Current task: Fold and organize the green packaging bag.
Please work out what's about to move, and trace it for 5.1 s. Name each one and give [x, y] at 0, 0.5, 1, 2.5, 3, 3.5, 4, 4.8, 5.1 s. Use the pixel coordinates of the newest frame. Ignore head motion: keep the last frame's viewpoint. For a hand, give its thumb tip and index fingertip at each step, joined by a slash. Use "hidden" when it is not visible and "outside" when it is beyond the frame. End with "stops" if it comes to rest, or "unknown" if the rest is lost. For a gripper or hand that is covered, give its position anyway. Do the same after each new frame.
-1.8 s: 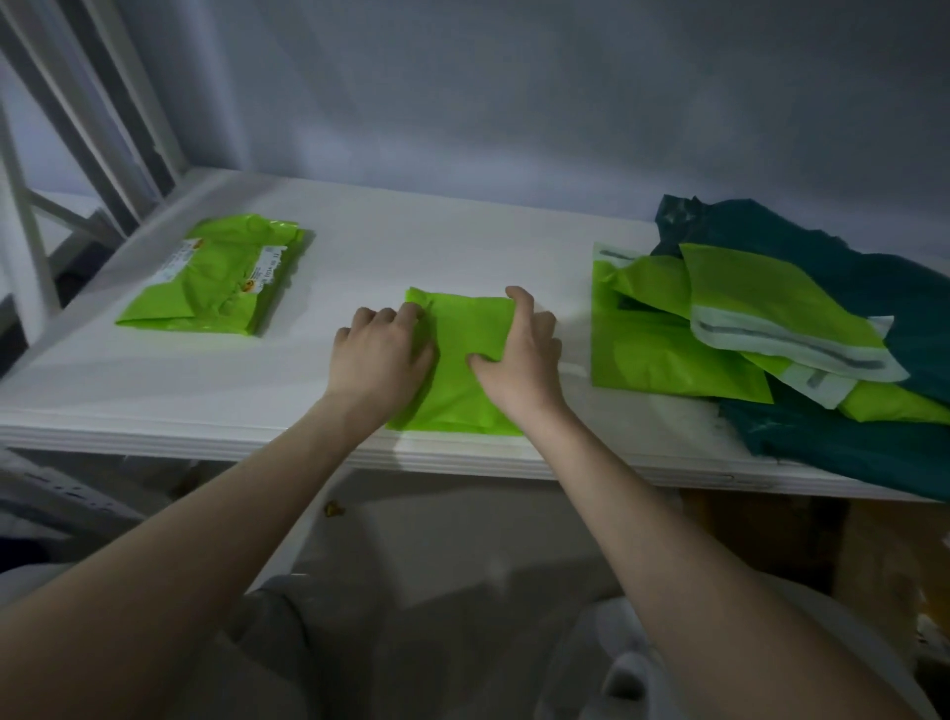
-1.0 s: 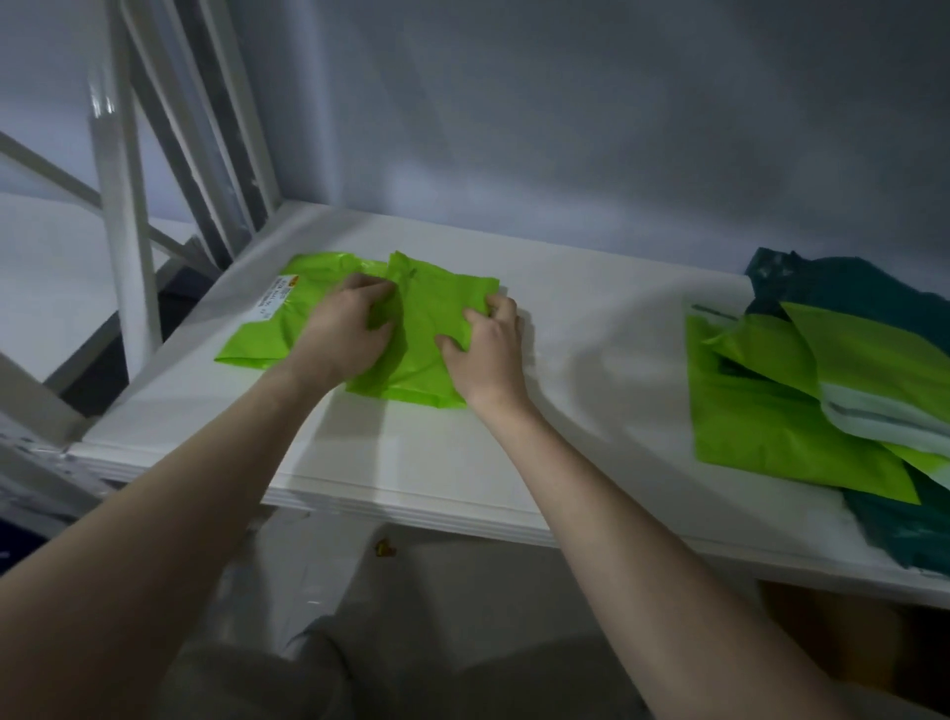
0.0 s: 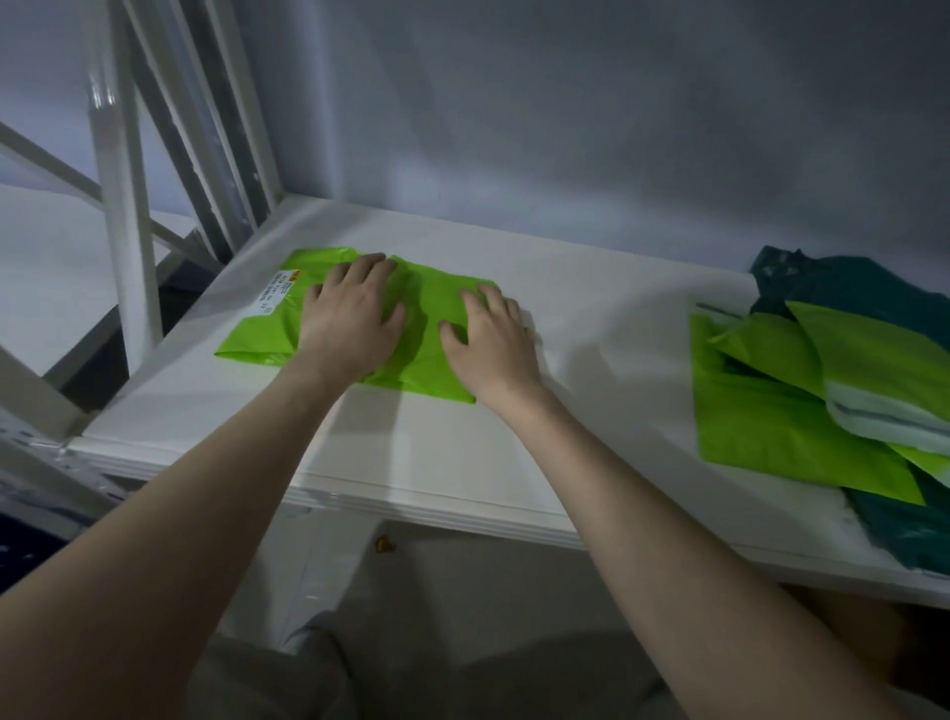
lime green mailer bag with white flap: [882, 374] [882, 374] [854, 372] [708, 320] [746, 290] [851, 287] [910, 332] outside [904, 368]
lime green mailer bag with white flap: [772, 349] [772, 349] [772, 349] [772, 349] [712, 398] [753, 221] [818, 242] [920, 211] [747, 357]
left hand: [401, 301]/[389, 256] [550, 294]/[540, 243] [777, 364]/[762, 318] [818, 290]/[863, 206] [895, 168]/[886, 188] [880, 388]/[835, 325] [825, 314]/[829, 310] outside [843, 371]/[752, 328]
right hand: [445, 320]/[464, 289] [606, 289]/[615, 256] [912, 365]/[919, 337] outside [927, 304]/[936, 292] outside outside outside outside

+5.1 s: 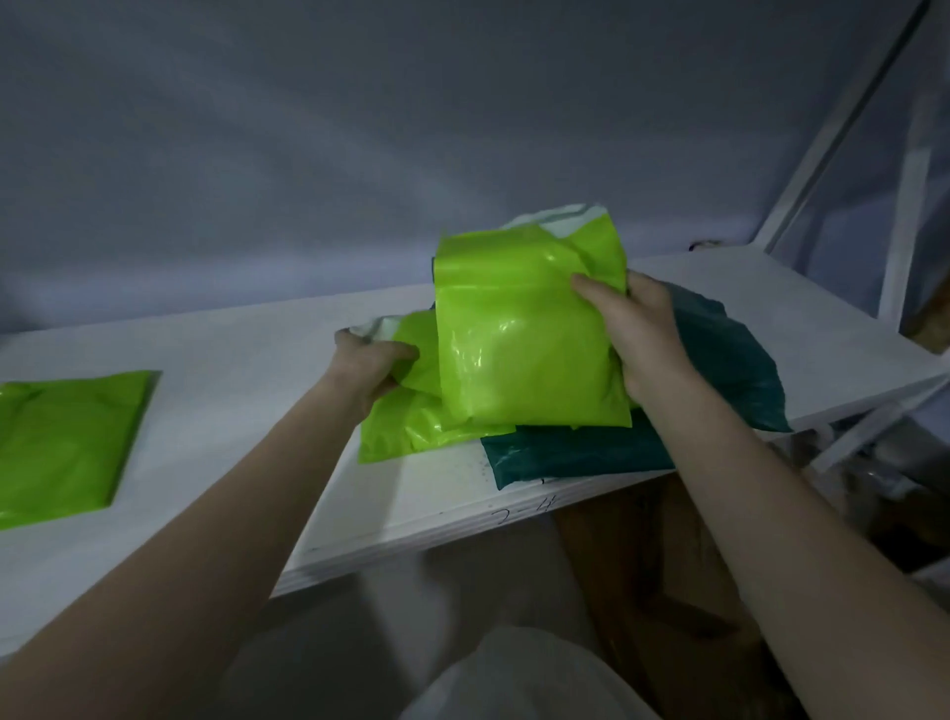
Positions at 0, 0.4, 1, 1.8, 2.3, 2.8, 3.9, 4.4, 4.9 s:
lime green mailer bag with white flap: [530, 324] [485, 332] [257, 349] [242, 468] [234, 462] [232, 461] [261, 464] [255, 463] [261, 472]
lime green mailer bag with white flap: [416, 356] [521, 364] stops
left hand: [426, 351]/[380, 337] [357, 278]/[390, 312] [205, 334]/[177, 273] [191, 442]/[199, 429] [224, 494]/[228, 474] [210, 503]/[212, 443] [242, 420]/[211, 377] [169, 413]/[163, 386] [175, 435]/[167, 429]
right hand: [571, 278]/[567, 273] [522, 291]/[529, 272] [319, 303]/[319, 298] [286, 427]/[299, 399] [215, 503]/[256, 452] [230, 495]/[272, 431] [251, 413]/[274, 370] [299, 390]/[309, 359] [320, 421]/[340, 390]

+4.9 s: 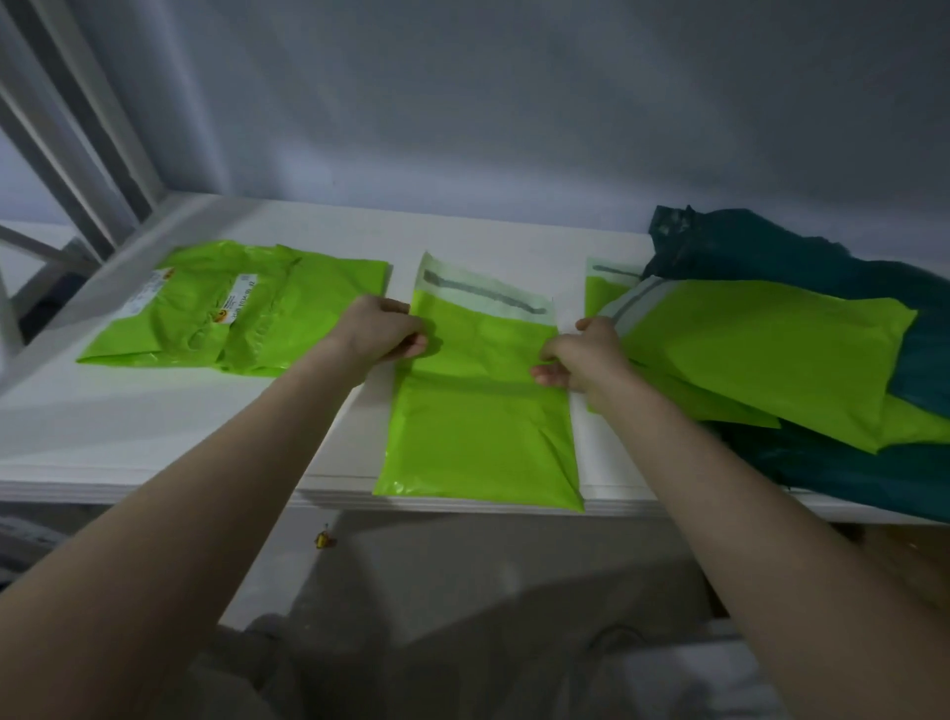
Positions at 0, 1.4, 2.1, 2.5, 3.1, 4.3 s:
lime green mailer bag with white flap: [482, 389] [456, 378] [478, 353] [475, 353] [476, 352] [482, 342]
left hand: [417, 331]/[419, 324] [420, 327]/[401, 294] [413, 323]/[403, 302] [412, 322]/[401, 308] [407, 326]/[407, 310] [474, 342]/[466, 303]
right hand: [543, 354]/[565, 327] [507, 350]/[522, 332] [526, 343]/[543, 324] [520, 357]/[544, 325] [517, 362]/[549, 326] [478, 343]/[497, 313]

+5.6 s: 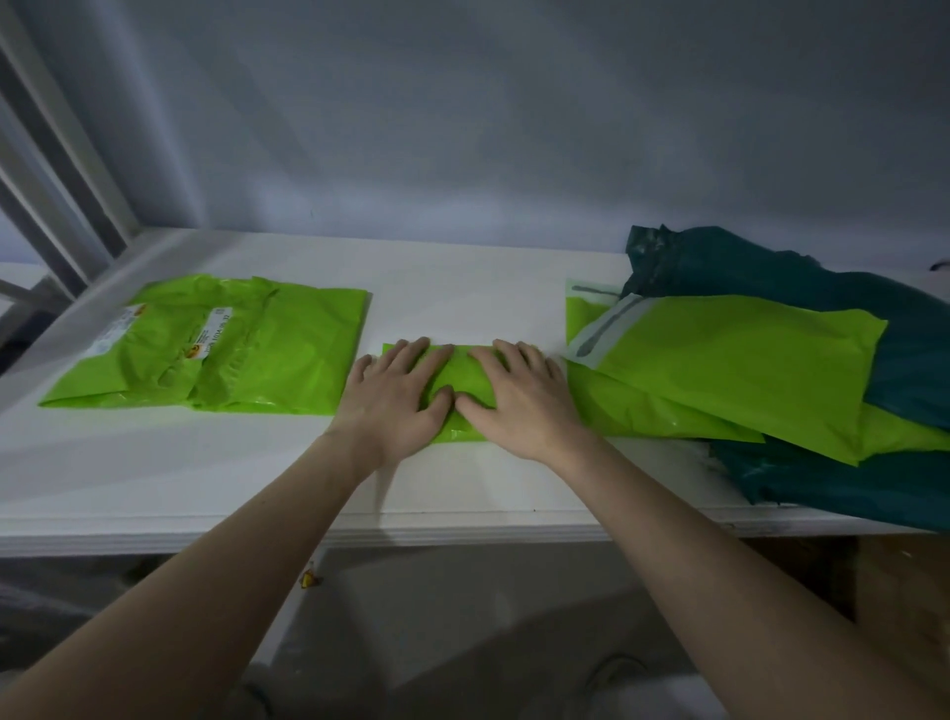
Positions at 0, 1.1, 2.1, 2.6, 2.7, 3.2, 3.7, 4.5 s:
lime green mailer bag with white flap: [468, 390] [475, 405] [440, 312] [241, 302] [197, 304] [168, 324] [161, 330] [177, 319]
left hand: [451, 389]/[451, 341] [453, 373]/[418, 308] [384, 296]/[382, 299] [167, 300]/[180, 271] [122, 306]/[141, 282] [130, 333]/[145, 282] [117, 316]/[131, 278] [476, 279]/[464, 202]
right hand: [452, 394]/[475, 349] [472, 393]/[493, 319] [473, 315]/[502, 287] [249, 332]/[285, 279] [201, 334]/[243, 282] [161, 350]/[200, 293] [159, 333]/[194, 275] [512, 277]/[539, 212]

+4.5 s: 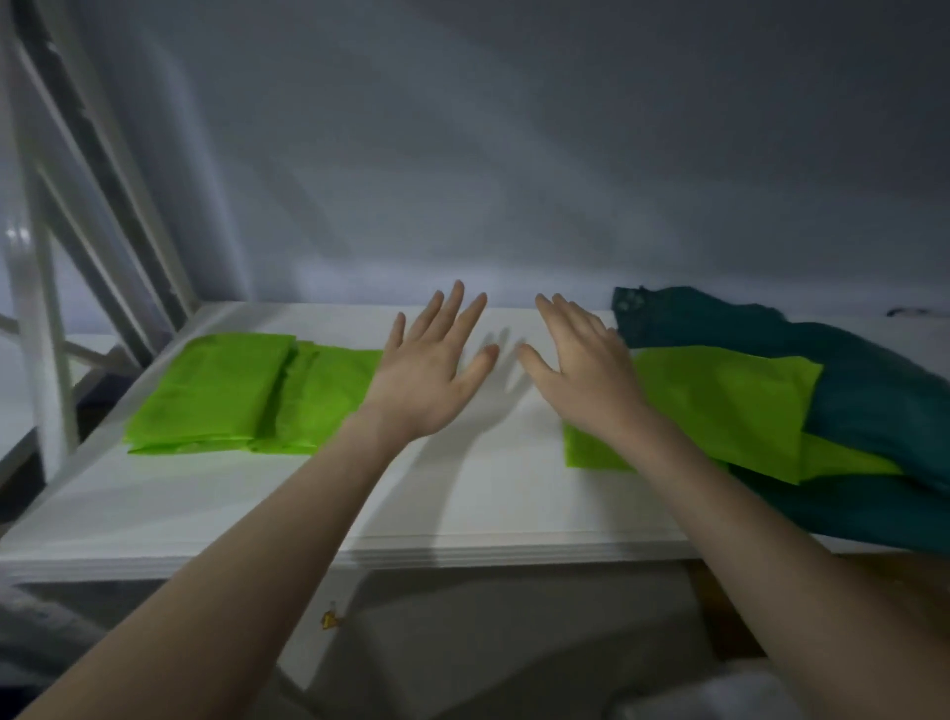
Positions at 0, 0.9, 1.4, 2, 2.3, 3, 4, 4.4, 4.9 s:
lime green mailer bag with white flap: [720, 401] [640, 410] [632, 388] [521, 286] [498, 318] [462, 336] [485, 350] [508, 378] [500, 389]
left hand: [492, 342]/[481, 285] [695, 408]/[649, 400] [677, 355]/[651, 319] [507, 292]/[456, 240] [470, 297]/[481, 321] [421, 296]/[423, 315] [437, 314]/[443, 313] [491, 348]/[492, 349] [464, 348]/[469, 313]
right hand: [519, 340]/[539, 289] [748, 404]/[787, 360] [726, 393]/[765, 366] [611, 324]/[621, 330] [571, 327]/[579, 329] [540, 351]/[533, 371] [556, 343]/[550, 354] [557, 351]/[560, 335] [553, 353]/[566, 328]

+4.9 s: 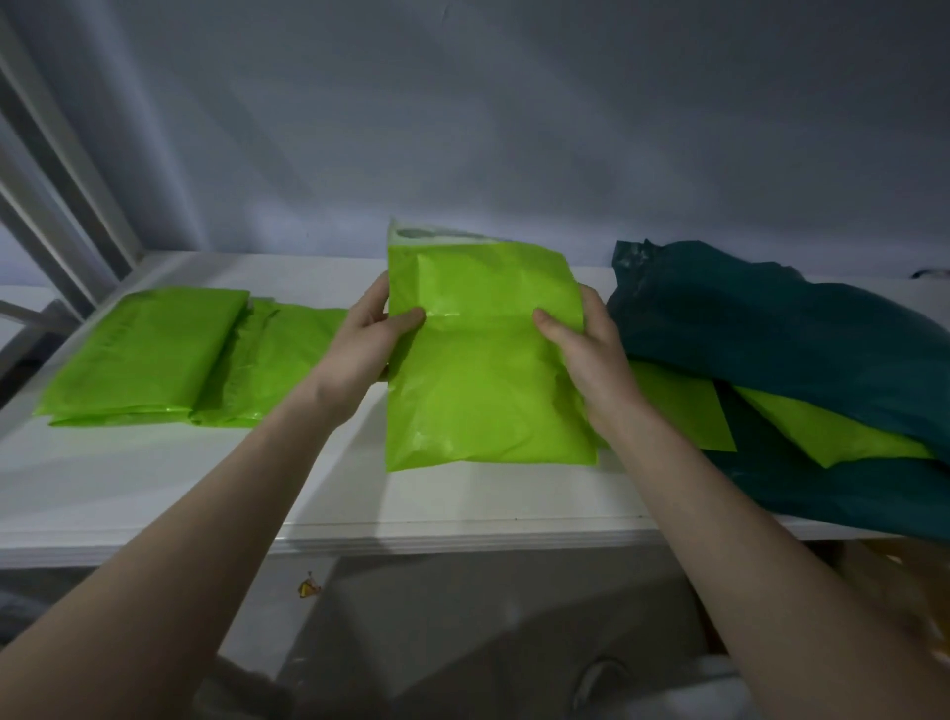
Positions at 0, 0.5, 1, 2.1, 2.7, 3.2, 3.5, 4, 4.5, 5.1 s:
lime green mailer bag with white flap: [482, 352] [472, 410] [468, 408] [473, 416] [470, 412] [476, 413] [476, 404] [470, 379] [463, 413] [461, 414]
left hand: [424, 309]/[429, 267] [443, 360]/[431, 333] [458, 420]/[450, 382] [471, 363]/[460, 331] [410, 354]/[403, 324] [418, 370]/[413, 365] [425, 360]/[424, 361] [385, 317]/[406, 323] [433, 370]/[419, 342] [388, 367]/[378, 371]
right hand: [530, 315]/[546, 286] [497, 380]/[515, 344] [462, 416]/[464, 384] [478, 364]/[499, 326] [522, 358]/[526, 325] [541, 388]/[548, 355] [537, 391]/[550, 360] [568, 317]/[537, 343] [510, 381]/[520, 361] [507, 389]/[520, 366]

